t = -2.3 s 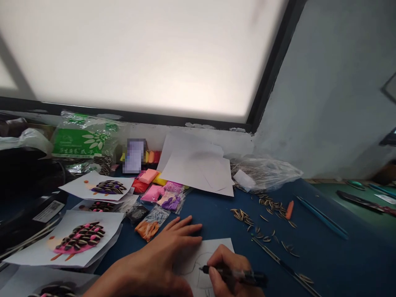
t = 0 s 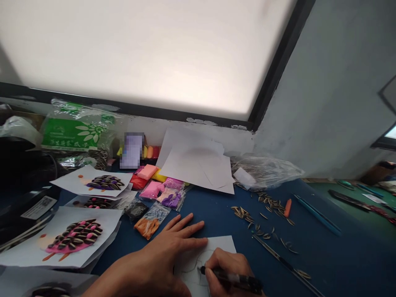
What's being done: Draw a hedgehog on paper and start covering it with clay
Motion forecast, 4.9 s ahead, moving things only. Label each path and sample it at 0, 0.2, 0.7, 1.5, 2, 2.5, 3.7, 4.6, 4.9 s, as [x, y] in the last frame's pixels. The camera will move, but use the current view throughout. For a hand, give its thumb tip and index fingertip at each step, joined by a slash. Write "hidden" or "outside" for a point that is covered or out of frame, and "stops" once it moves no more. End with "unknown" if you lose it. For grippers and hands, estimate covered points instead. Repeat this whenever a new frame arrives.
black pen: [231, 278] [231, 277] [232, 276] [238, 268] [234, 272] stops
right hand: [209, 266]/[211, 280] [208, 267]/[210, 280] [208, 266]/[210, 279] [216, 258]/[214, 264] [212, 261]/[212, 269] [212, 261]/[211, 268] [215, 259]/[215, 267] [215, 260]/[216, 270] [213, 261]/[215, 270]

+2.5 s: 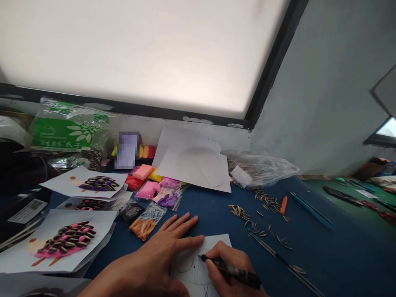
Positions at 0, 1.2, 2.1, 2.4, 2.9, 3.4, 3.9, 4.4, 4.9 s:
black pen: [230, 270] [232, 268] [234, 268] [232, 269] [233, 271] [235, 263] [233, 264] [235, 266] [238, 261]
right hand: [208, 260]/[208, 266] [212, 257]/[212, 266] [212, 258]/[212, 269] [210, 260]/[211, 268] [212, 261]/[212, 272] [214, 253]/[213, 260] [214, 255]/[213, 262] [212, 256]/[214, 265] [217, 252]/[217, 261]

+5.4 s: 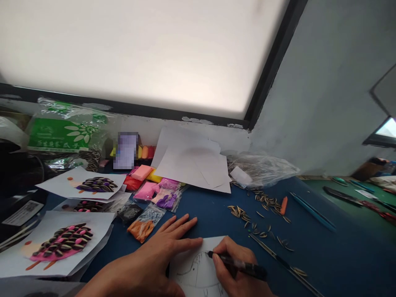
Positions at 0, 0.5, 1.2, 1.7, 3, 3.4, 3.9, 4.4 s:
black pen: [236, 263] [239, 263] [240, 263] [239, 257] [235, 258] [236, 258] [239, 256] [241, 254]
right hand: [215, 254]/[217, 265] [217, 253]/[219, 264] [219, 250]/[221, 262] [219, 248]/[219, 260] [213, 252]/[213, 262] [215, 250]/[216, 261] [218, 248]/[221, 261] [220, 247]/[225, 261]

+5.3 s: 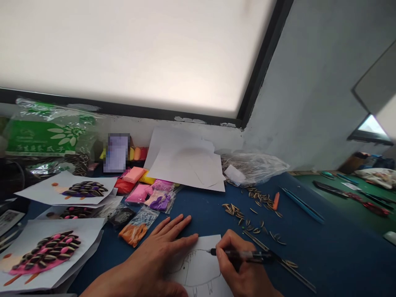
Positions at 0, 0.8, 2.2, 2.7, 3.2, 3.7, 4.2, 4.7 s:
black pen: [240, 255] [229, 260] [233, 259] stops
right hand: [217, 246]/[220, 261] [207, 255]/[208, 264] [212, 251]/[213, 263] [212, 250]/[213, 261] [214, 250]/[214, 261] [214, 249]/[214, 262] stops

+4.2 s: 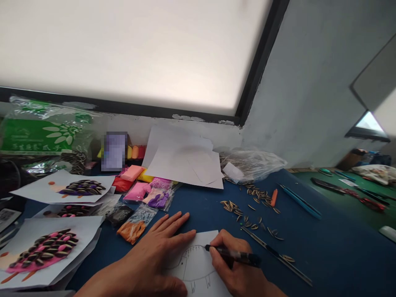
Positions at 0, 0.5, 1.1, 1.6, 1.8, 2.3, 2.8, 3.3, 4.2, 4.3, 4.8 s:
black pen: [232, 254] [233, 255] [234, 251] [236, 250] [234, 252] [235, 252] [236, 254] [236, 250] [239, 257] [235, 266] [225, 266]
right hand: [213, 246]/[214, 258] [213, 248]/[213, 260] [214, 243]/[217, 258] [216, 243]/[217, 258] [215, 243]/[217, 258] [215, 244]/[217, 258] [215, 245]/[217, 260] [217, 242]/[219, 257] [216, 247]/[218, 263] [212, 254]/[211, 266] [203, 258]/[202, 265]

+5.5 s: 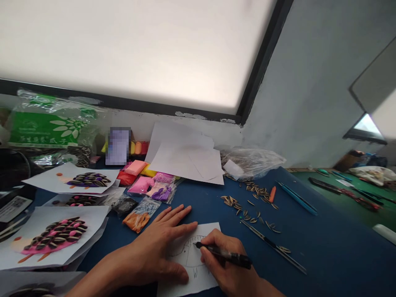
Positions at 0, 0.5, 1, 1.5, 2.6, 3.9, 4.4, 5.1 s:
black pen: [223, 254] [224, 256] [227, 255] [225, 254] [230, 252] [234, 249] stops
right hand: [203, 248]/[201, 251] [205, 248]/[203, 253] [206, 248]/[205, 255] [206, 245]/[204, 252] [210, 242]/[209, 251] [213, 239]/[214, 252] [211, 242]/[210, 252] [212, 243]/[213, 254]

